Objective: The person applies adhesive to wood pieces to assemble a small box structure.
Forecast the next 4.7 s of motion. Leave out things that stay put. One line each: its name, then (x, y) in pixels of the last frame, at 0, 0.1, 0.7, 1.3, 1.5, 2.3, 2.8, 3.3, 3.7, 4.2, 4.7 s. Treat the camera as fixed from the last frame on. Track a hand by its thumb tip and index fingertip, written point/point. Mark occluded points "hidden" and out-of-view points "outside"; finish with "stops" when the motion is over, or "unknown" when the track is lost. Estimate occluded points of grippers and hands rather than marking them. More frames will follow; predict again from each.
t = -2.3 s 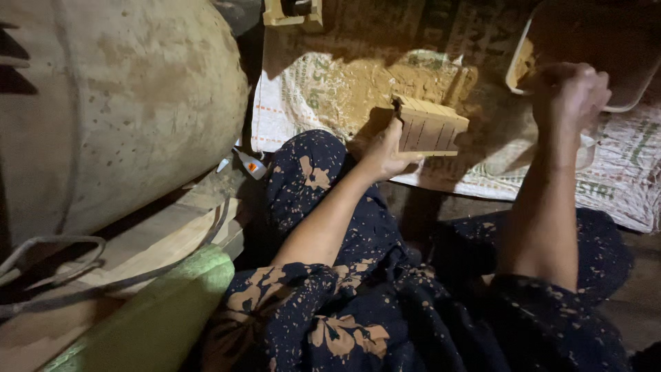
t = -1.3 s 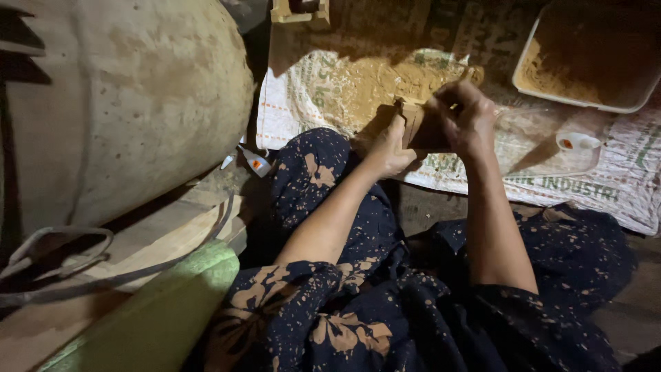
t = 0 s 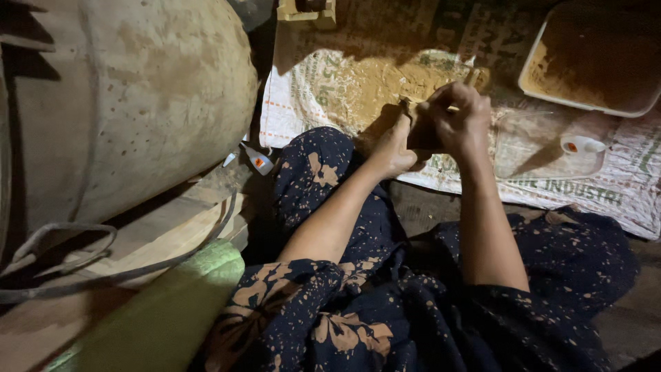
left hand: (409, 158)/(413, 118) (409, 156)/(416, 121) (411, 158)/(410, 136) (429, 158)/(409, 141) (428, 158)/(407, 139) (427, 160)/(409, 139) (429, 159)/(408, 139) (428, 156)/(398, 118) (427, 157)/(408, 138) stops
right hand: (427, 108)/(431, 104) (425, 115)/(433, 104) (426, 105)/(433, 96) (532, 78)/(550, 80) (564, 72)/(555, 74) (470, 122)/(486, 119) (490, 120)/(510, 106) (544, 81)/(549, 81) (454, 126)/(478, 117) (451, 123)/(472, 116) (457, 125)/(481, 110)

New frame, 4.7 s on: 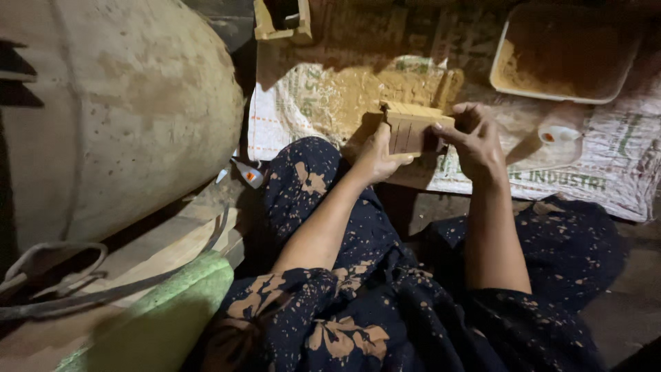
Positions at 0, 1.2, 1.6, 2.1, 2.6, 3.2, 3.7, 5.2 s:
white glue bottle with orange label: (559, 134) (550, 141) (429, 141) (404, 142) (398, 142) stops
left hand: (411, 160)/(390, 143) (421, 157)/(395, 136) (388, 112)/(409, 152) (375, 113)/(391, 145) (376, 105)/(403, 147) (381, 117)/(398, 150) (380, 112)/(394, 146) (378, 116)/(396, 146)
right hand: (434, 125)/(457, 110) (536, 131)/(550, 137) (426, 147)/(440, 136) (405, 144)/(413, 137) (404, 143)/(406, 139) (407, 142)/(398, 140) stops

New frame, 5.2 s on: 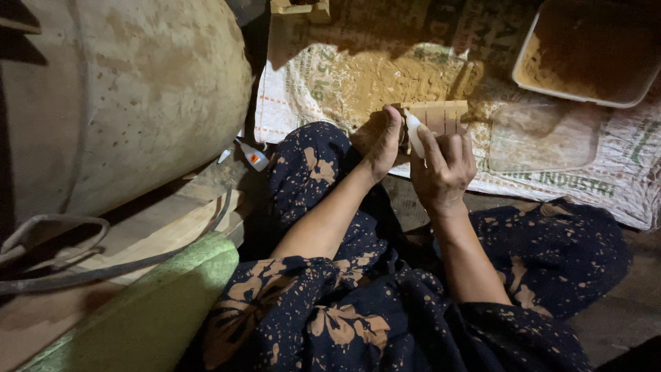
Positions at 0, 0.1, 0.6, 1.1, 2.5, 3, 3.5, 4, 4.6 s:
small slatted wooden box: (432, 122) (432, 122) (430, 123) (426, 124) (426, 126) (431, 125) (400, 87) (377, 74) (420, 122)
white glue bottle with orange label: (415, 134) (417, 134) (431, 134) (439, 134) (465, 131) (493, 128) (545, 142) (546, 153) (542, 149)
left hand: (398, 105)/(412, 137) (405, 101)/(422, 143) (400, 113)/(409, 144) (397, 110)/(409, 146) (396, 108)/(404, 138) (394, 106)/(401, 144) (399, 126)/(396, 96) (379, 117)/(376, 99) (402, 103)/(399, 105)
right hand: (425, 137)/(419, 133) (425, 137)/(420, 133) (439, 136)/(435, 133) (447, 136)/(444, 133) (468, 133)/(470, 129) (490, 134)/(500, 132) (539, 135)/(561, 140) (532, 158)/(588, 149) (434, 140)/(452, 134)

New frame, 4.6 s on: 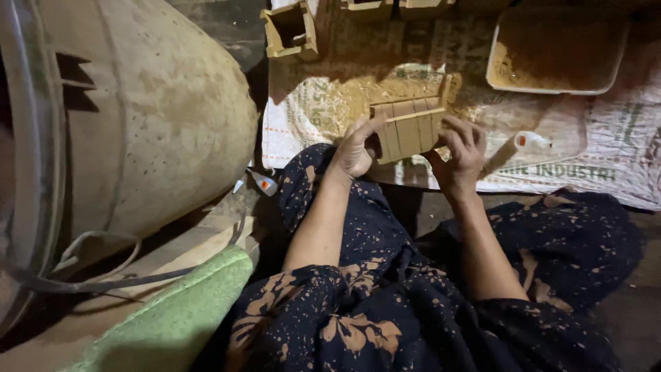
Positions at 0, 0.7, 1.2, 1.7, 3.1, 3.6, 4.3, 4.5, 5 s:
left hand: (387, 112)/(385, 115) (404, 131)/(390, 136) (401, 127)/(367, 112) (413, 143)/(397, 132) (414, 148)/(396, 124) (418, 146)/(393, 128) (415, 145)/(382, 120) stops
right hand: (425, 144)/(439, 135) (465, 98)/(466, 102) (520, 60)/(511, 64) (431, 123)/(441, 119) (434, 131)/(449, 123) (415, 145)/(428, 124) (509, 74)/(507, 74) (444, 116)/(445, 115) (498, 105)/(500, 109)

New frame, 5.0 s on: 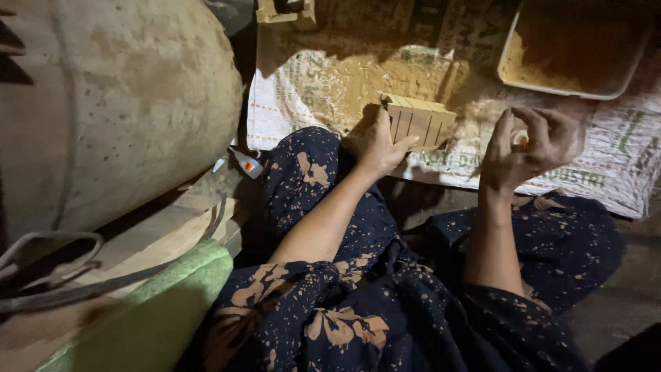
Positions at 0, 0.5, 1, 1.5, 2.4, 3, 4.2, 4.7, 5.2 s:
left hand: (417, 137)/(381, 108) (418, 145)/(397, 124) (406, 147)/(392, 121) (418, 139)/(382, 108) (409, 141)/(395, 121) (407, 143)/(395, 123) (419, 142)/(384, 107) (399, 150)/(396, 119) (404, 147)/(400, 128)
right hand: (514, 106)/(516, 111) (415, 136)/(426, 118) (407, 134)/(417, 108) (511, 69)/(540, 72) (404, 137)/(408, 110) (410, 139)/(402, 122) (508, 91)/(487, 98) (402, 109)/(416, 96) (414, 104)/(418, 98)

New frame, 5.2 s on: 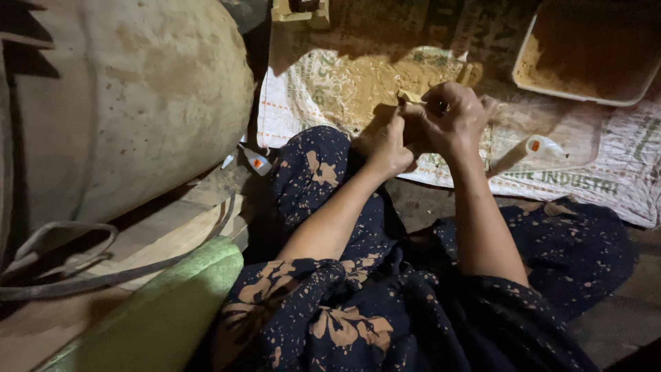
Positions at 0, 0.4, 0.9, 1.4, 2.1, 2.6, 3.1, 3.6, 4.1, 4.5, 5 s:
small slatted wooden box: (419, 120) (433, 124) (428, 122) (421, 121) (419, 120) (431, 124) (431, 125) (429, 125) (427, 122) (430, 123) (421, 123)
left hand: (413, 150)/(410, 130) (430, 143)/(411, 109) (422, 147)/(409, 124) (416, 147)/(412, 122) (409, 150)/(407, 128) (424, 147)/(410, 122) (423, 154)/(407, 127) (427, 149)/(407, 129) (420, 147)/(403, 128) (427, 148)/(406, 130) (419, 151)/(405, 126)
right hand: (426, 106)/(430, 101) (544, 62)/(543, 57) (466, 103)/(468, 106) (427, 114)/(434, 105) (426, 97)/(430, 93) (487, 106)/(494, 105) (469, 128)/(487, 113) (468, 121)/(489, 106) (426, 135)/(435, 115) (440, 136)/(444, 127) (437, 115)/(450, 108)

